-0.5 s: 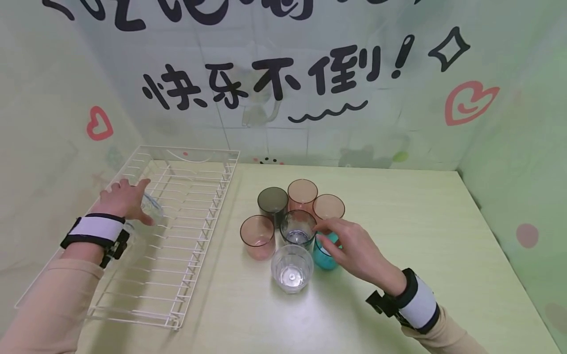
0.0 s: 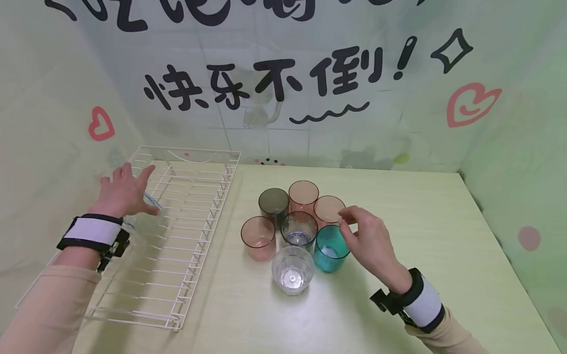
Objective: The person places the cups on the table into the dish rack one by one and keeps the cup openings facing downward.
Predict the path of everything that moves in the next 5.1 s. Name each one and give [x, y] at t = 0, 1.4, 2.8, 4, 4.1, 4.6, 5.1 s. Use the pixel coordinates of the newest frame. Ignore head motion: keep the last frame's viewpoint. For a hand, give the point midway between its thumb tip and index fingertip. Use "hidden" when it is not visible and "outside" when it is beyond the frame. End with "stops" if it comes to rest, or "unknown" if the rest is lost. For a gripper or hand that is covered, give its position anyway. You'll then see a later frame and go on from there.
teal plastic cup: [330, 249] [330, 249] [335, 248] [336, 232] [333, 230] [324, 224] [318, 226]
left hand: [158, 189] [228, 188] [262, 216] [278, 226] [281, 227] [298, 226] [309, 231]
right hand: [334, 217] [332, 235] [339, 237] [342, 222] [341, 220] [326, 216] [315, 217]

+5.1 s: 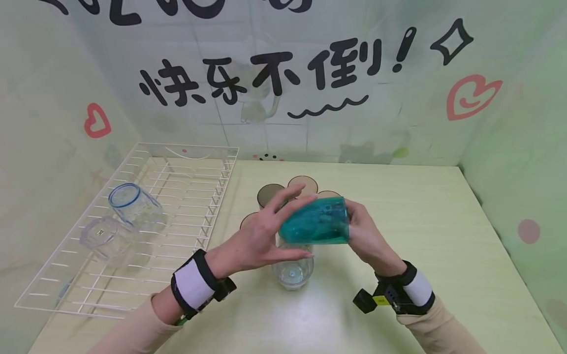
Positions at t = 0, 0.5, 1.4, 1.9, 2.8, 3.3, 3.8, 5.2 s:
teal plastic cup: [315, 221] [313, 223] [310, 224] [292, 221] [203, 213] [169, 227] [158, 246] [162, 287]
left hand: [308, 226] [312, 230] [308, 229] [290, 226] [208, 215] [174, 228] [163, 247] [167, 281]

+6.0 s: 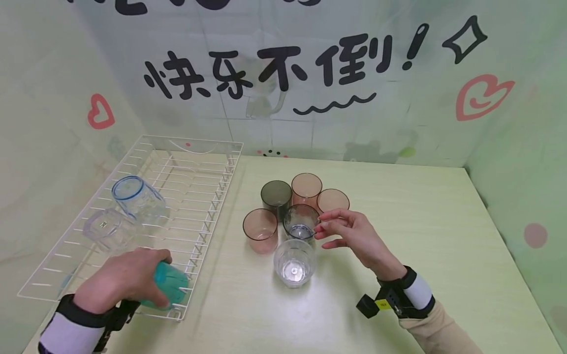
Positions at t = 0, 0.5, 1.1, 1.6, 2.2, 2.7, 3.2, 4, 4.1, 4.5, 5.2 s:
teal plastic cup: [167, 283] [166, 284] [164, 284] [152, 285] stops
left hand: [174, 279] [177, 277] [178, 270] [176, 247] [177, 236] [182, 214] [193, 192] [244, 190] [250, 190] [274, 199] [295, 213]
right hand: [317, 221] [316, 223] [317, 222] [319, 221] [318, 220] [319, 221] [323, 216] [337, 191] [339, 190] [340, 192] [334, 192]

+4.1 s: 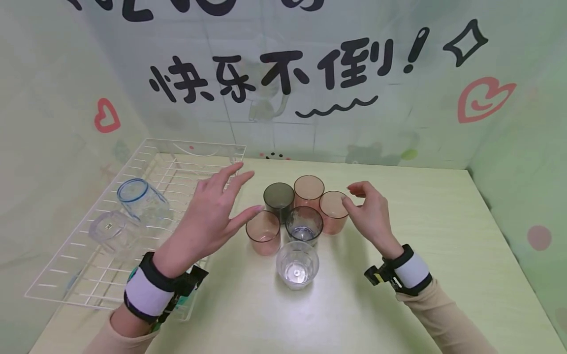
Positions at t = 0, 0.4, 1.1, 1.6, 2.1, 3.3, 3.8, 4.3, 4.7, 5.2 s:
translucent pink cup: [334, 211] [334, 211] [334, 211] [334, 211] [332, 211] [344, 194] [346, 180] [323, 193] [318, 203] [318, 209]
left hand: [253, 192] [276, 200] [298, 214] [305, 220] [304, 223] [301, 219] [297, 208] [301, 203] [306, 208] [313, 215]
right hand: [341, 192] [342, 194] [336, 194] [333, 201] [337, 205] [352, 190] [350, 176] [323, 189] [308, 199] [305, 205]

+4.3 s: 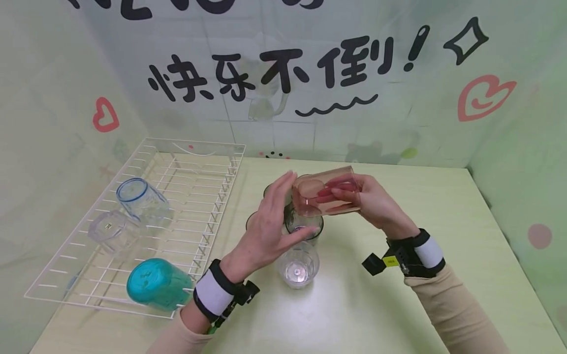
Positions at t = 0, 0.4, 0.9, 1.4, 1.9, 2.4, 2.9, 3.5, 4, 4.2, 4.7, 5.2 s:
translucent pink cup: [325, 193] [319, 203] [318, 211] [316, 213] [313, 214] [289, 216] [228, 206] [174, 219] [170, 234] [172, 236] [179, 242] [181, 245]
left hand: [301, 202] [306, 207] [313, 215] [314, 215] [308, 216] [286, 218] [229, 209] [179, 218] [178, 233] [180, 235] [186, 240] [189, 243]
right hand: [324, 189] [309, 198] [306, 204] [303, 207] [301, 209] [309, 208] [310, 208] [315, 210] [318, 211] stops

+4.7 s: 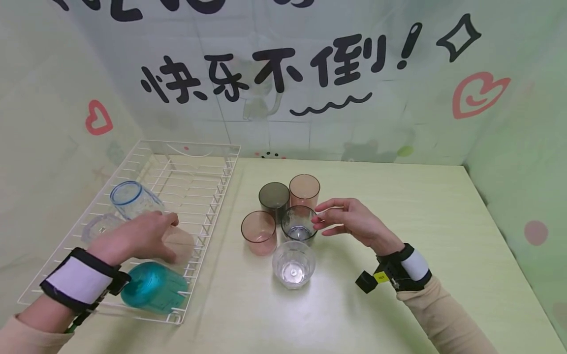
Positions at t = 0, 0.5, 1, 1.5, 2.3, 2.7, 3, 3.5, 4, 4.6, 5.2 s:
left hand: [180, 242] [184, 245] [183, 247] [181, 246] [185, 237] [194, 225] [204, 215] [221, 201] [242, 202] [268, 211] [286, 225]
right hand: [314, 212] [314, 211] [314, 212] [313, 213] [314, 213] [315, 211] [318, 212] [318, 211] [310, 231] [301, 254] [298, 257]

